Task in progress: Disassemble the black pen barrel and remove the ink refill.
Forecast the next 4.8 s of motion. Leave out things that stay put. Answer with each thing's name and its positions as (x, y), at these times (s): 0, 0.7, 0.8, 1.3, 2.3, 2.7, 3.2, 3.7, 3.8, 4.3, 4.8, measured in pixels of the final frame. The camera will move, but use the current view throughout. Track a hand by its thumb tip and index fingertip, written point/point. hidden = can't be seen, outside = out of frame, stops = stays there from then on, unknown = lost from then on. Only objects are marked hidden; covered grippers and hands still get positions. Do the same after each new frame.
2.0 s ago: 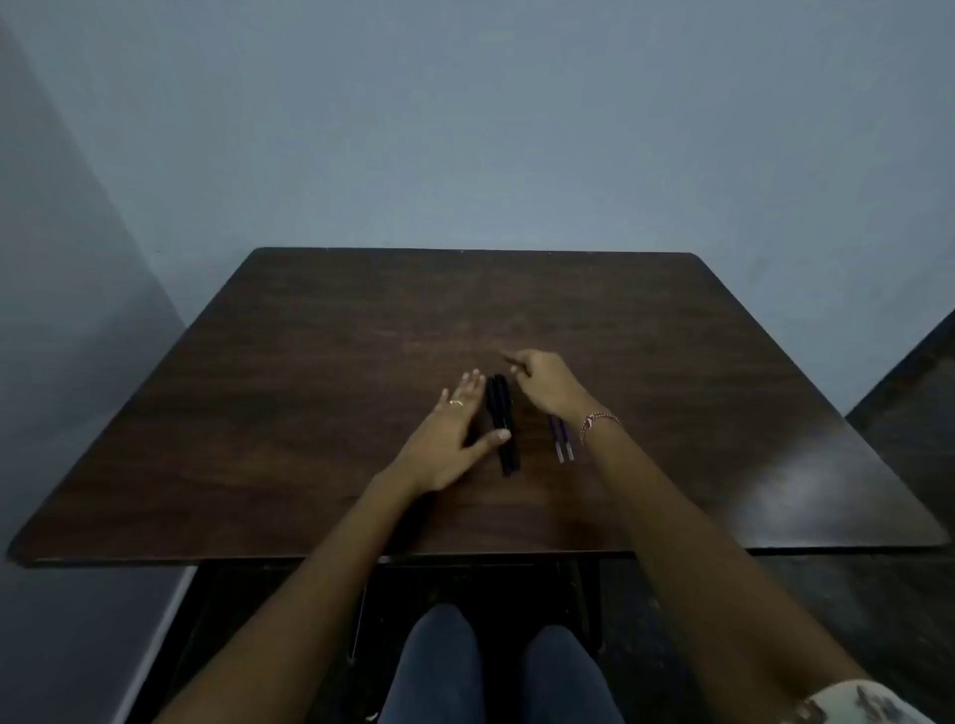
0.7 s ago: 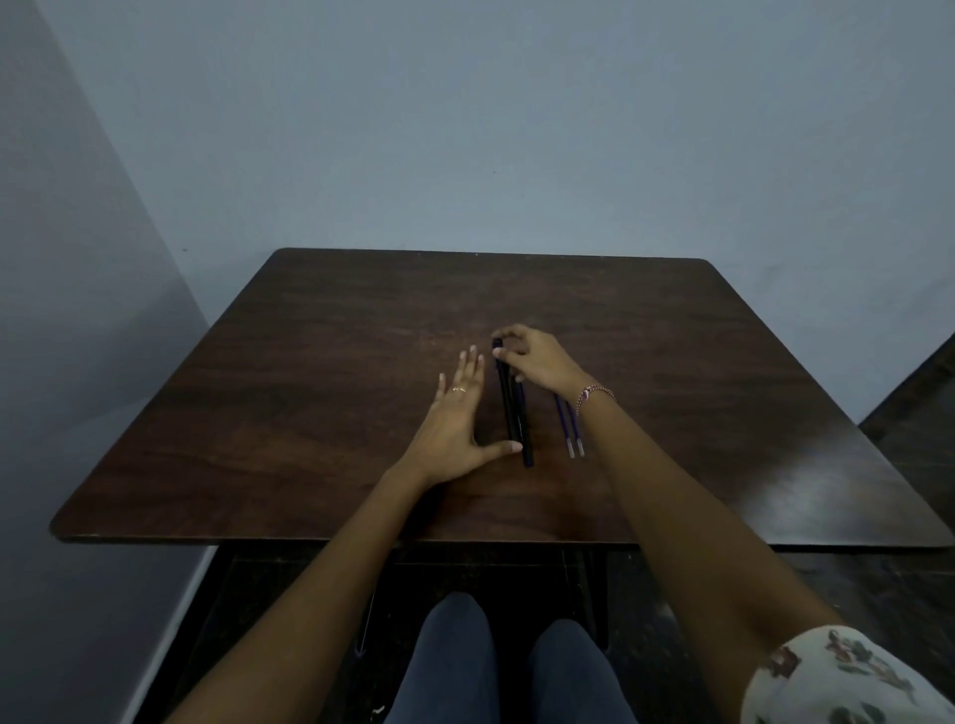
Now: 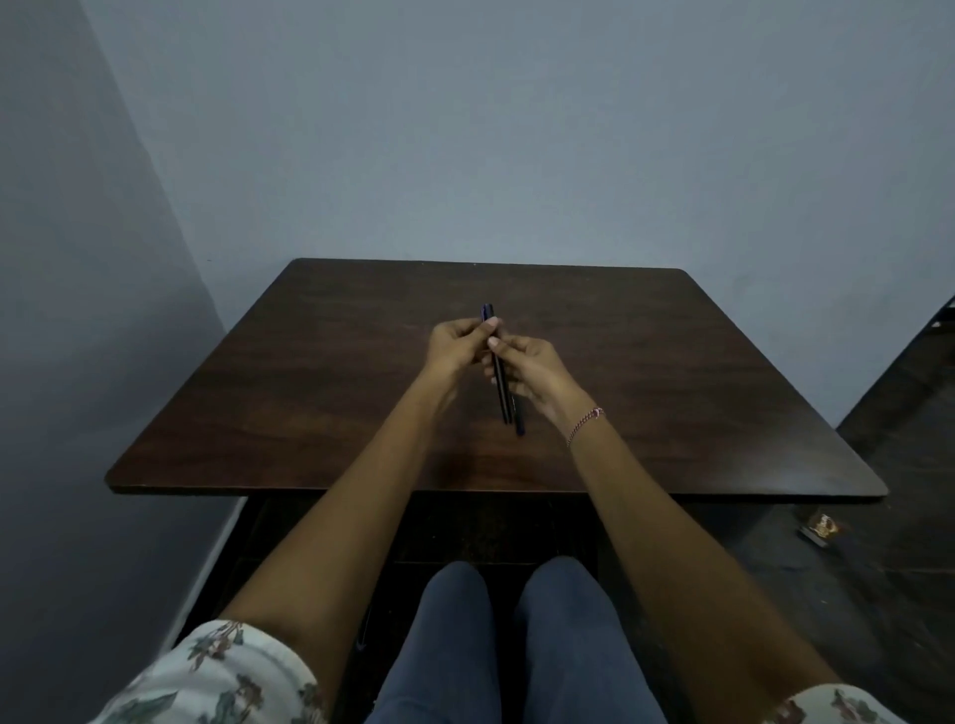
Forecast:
black pen barrel: (501, 385) (487, 375) (471, 371) (465, 392) stops
black pen cap: (489, 319) (477, 307) (464, 297) (437, 330) hidden hidden hidden hidden hidden hidden hidden
blue-tipped pen grip section: hidden hidden hidden (455, 361) (449, 356) (447, 359) (446, 358) (434, 367) (440, 359) stops
left hand: (494, 322)/(503, 335) (476, 309)/(486, 318) (466, 302)/(479, 312) (440, 330)/(433, 336) (442, 354)/(456, 341) (444, 354)/(442, 352) (435, 359)/(443, 342) (435, 352)/(434, 343) (428, 350)/(441, 343) (439, 355)/(430, 346) (438, 358)/(433, 341)
right hand: (490, 343)/(480, 349) (475, 340)/(456, 343) (466, 347)/(446, 352) (462, 386)/(461, 378) (461, 385)/(457, 377) (455, 390)/(455, 377) (455, 388)/(455, 377) (449, 395)/(451, 383) (452, 392)/(453, 381) (450, 390)/(446, 378) (454, 390)/(447, 375)

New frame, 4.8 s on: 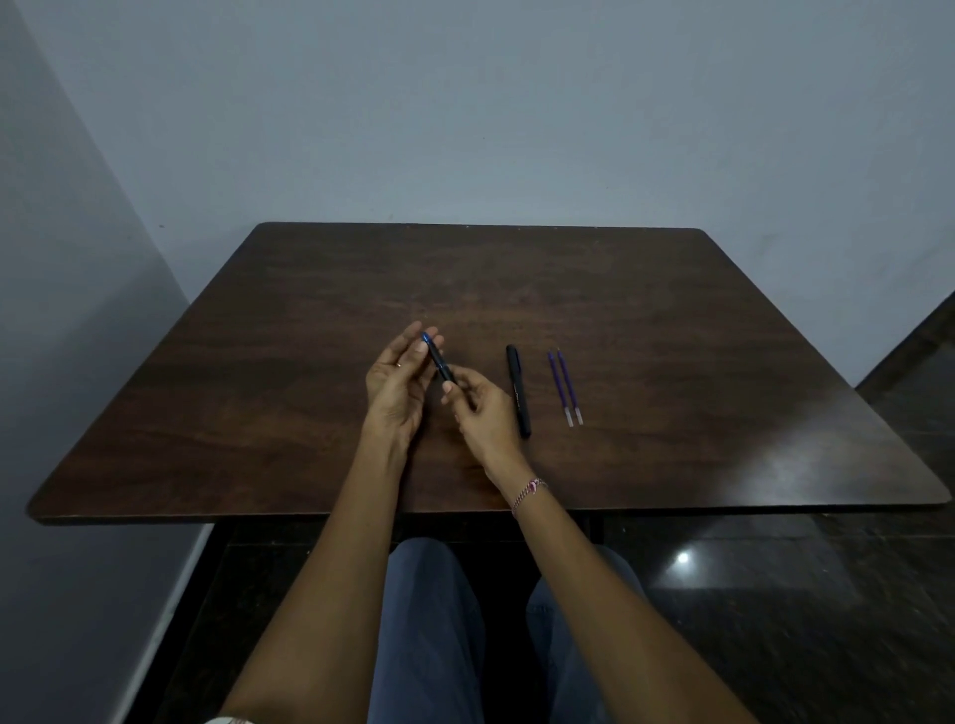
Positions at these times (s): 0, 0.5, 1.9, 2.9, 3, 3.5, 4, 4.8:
blue-tipped pen grip section: (431, 348) (432, 350) (441, 338) (403, 310) (398, 336) hidden hidden hidden
thin dark ink refill: hidden hidden hidden (444, 349) (444, 348) (450, 347) (461, 343) (446, 314)
left hand: (427, 347)/(421, 327) (418, 340)/(423, 322) (430, 334)/(439, 327) (407, 310)/(397, 305) (402, 333)/(388, 327) (402, 352)/(381, 356) (453, 345)/(450, 354) (447, 299)/(442, 301)
right hand: (447, 385)/(438, 366) (448, 383)/(441, 361) (452, 376)/(444, 363) (452, 378)/(445, 362) (453, 377)/(446, 362) (455, 373)/(451, 357) (467, 376)/(472, 348) (432, 383)/(450, 359)

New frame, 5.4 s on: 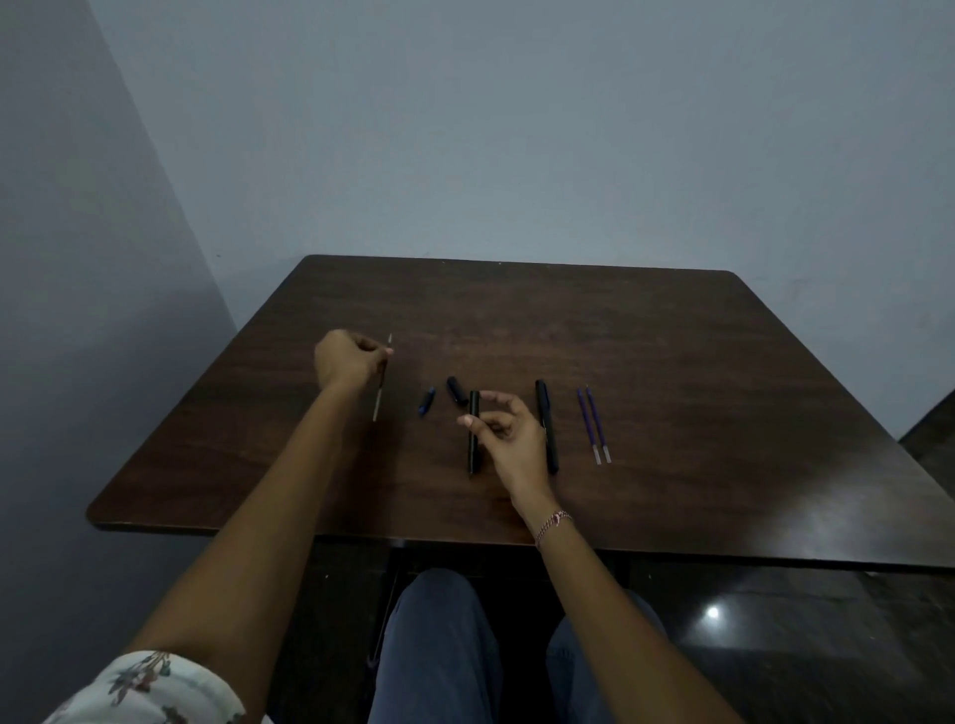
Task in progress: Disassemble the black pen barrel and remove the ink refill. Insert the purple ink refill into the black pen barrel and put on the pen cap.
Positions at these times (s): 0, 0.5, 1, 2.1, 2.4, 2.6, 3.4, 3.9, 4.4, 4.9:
black pen barrel: (473, 433) (474, 431) (472, 430) (499, 416) (489, 412) (485, 413) (477, 418) (479, 420) (482, 421) (471, 416)
thin dark ink refill: (382, 379) (366, 411) hidden (366, 412) stops
purple ink refill: (598, 425) (598, 425) (598, 425) (598, 425) (598, 426) (599, 426) (608, 391) (539, 342) (523, 338) (485, 370)
left hand: (387, 352)/(380, 353) (381, 389)/(364, 388) (434, 369)/(432, 373) (497, 402)/(485, 386) (491, 398)/(477, 382) (483, 395)/(471, 384) (484, 409)/(473, 393) (493, 411)/(481, 394) (497, 412)/(489, 395) (484, 408)/(474, 391)
right hand: (462, 417)/(479, 395) (462, 416)/(479, 394) (463, 416)/(479, 394) (594, 392)/(595, 390) (597, 408)/(600, 403) (597, 412)/(604, 400) (600, 372)/(609, 368) (539, 333)/(547, 319) (522, 335)/(532, 319) (480, 374)/(480, 369)

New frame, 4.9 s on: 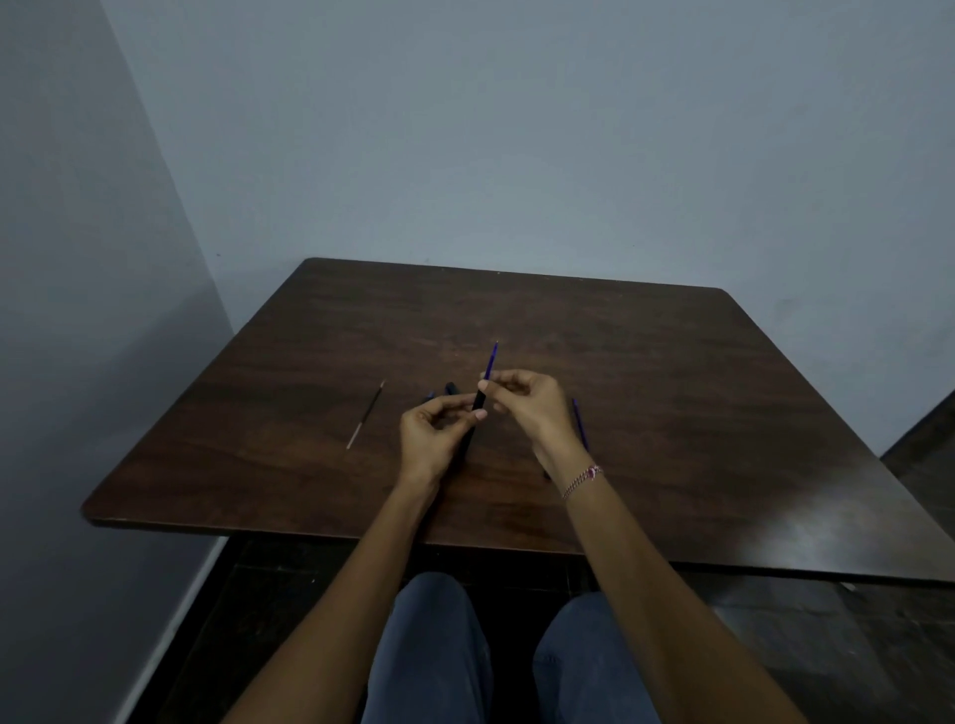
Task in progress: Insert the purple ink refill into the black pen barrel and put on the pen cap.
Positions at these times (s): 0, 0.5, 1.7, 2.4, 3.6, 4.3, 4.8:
black pen barrel: (470, 422) (439, 419) (423, 417) (441, 443) stops
blue-tipped pen grip section: (430, 399) hidden hidden (499, 382) (503, 385) (486, 396) (489, 399)
purple ink refill: (486, 378) (450, 368) (417, 368) (465, 394) (479, 411) hidden hidden
left hand: (483, 415)/(473, 398) (449, 414)/(441, 397) (426, 404)/(418, 392) (453, 429)/(451, 417) (459, 438)/(459, 424) stops
right hand: (480, 382)/(481, 376) (450, 377)/(445, 373) (437, 409)/(436, 403) (492, 387)/(509, 366) (499, 387)/(516, 370) (480, 392)/(493, 383) (479, 400)/(489, 389)

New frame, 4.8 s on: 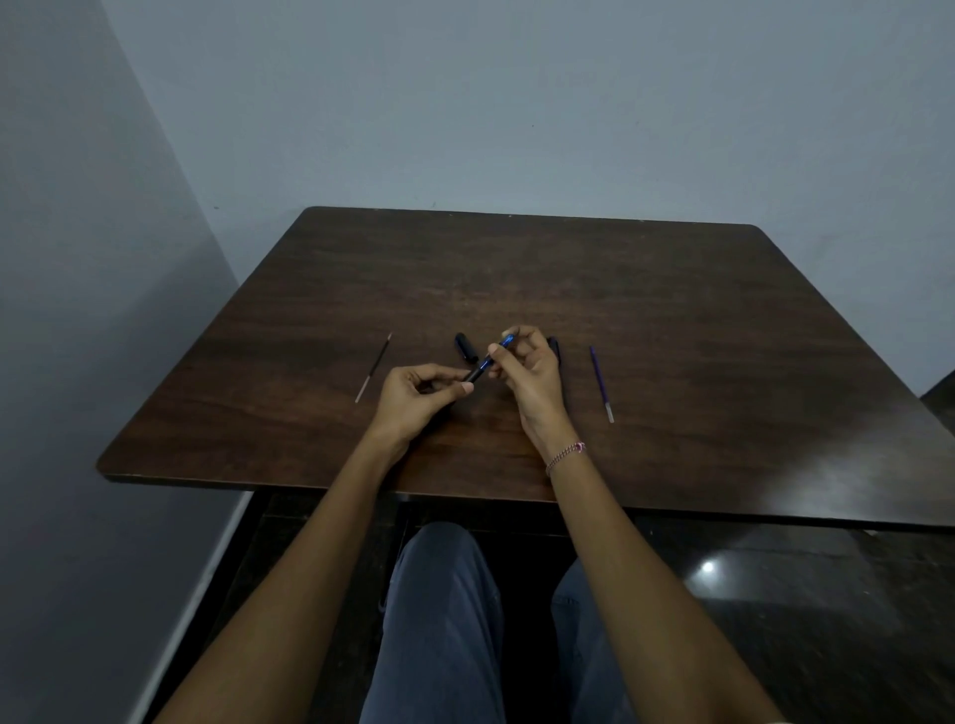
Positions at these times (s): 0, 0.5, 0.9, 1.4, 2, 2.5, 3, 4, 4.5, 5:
black pen barrel: (455, 396) (455, 394) (452, 395) (452, 395) (453, 397) (454, 396) (461, 411) stops
right hand: (490, 350)/(500, 338) (483, 346)/(487, 340) (486, 348)/(482, 336) (486, 350)/(479, 331) (479, 354)/(477, 344) (490, 343)/(479, 329) (477, 354)/(481, 342) (489, 343)/(481, 328) (479, 356)/(477, 337) (494, 344)/(473, 328)

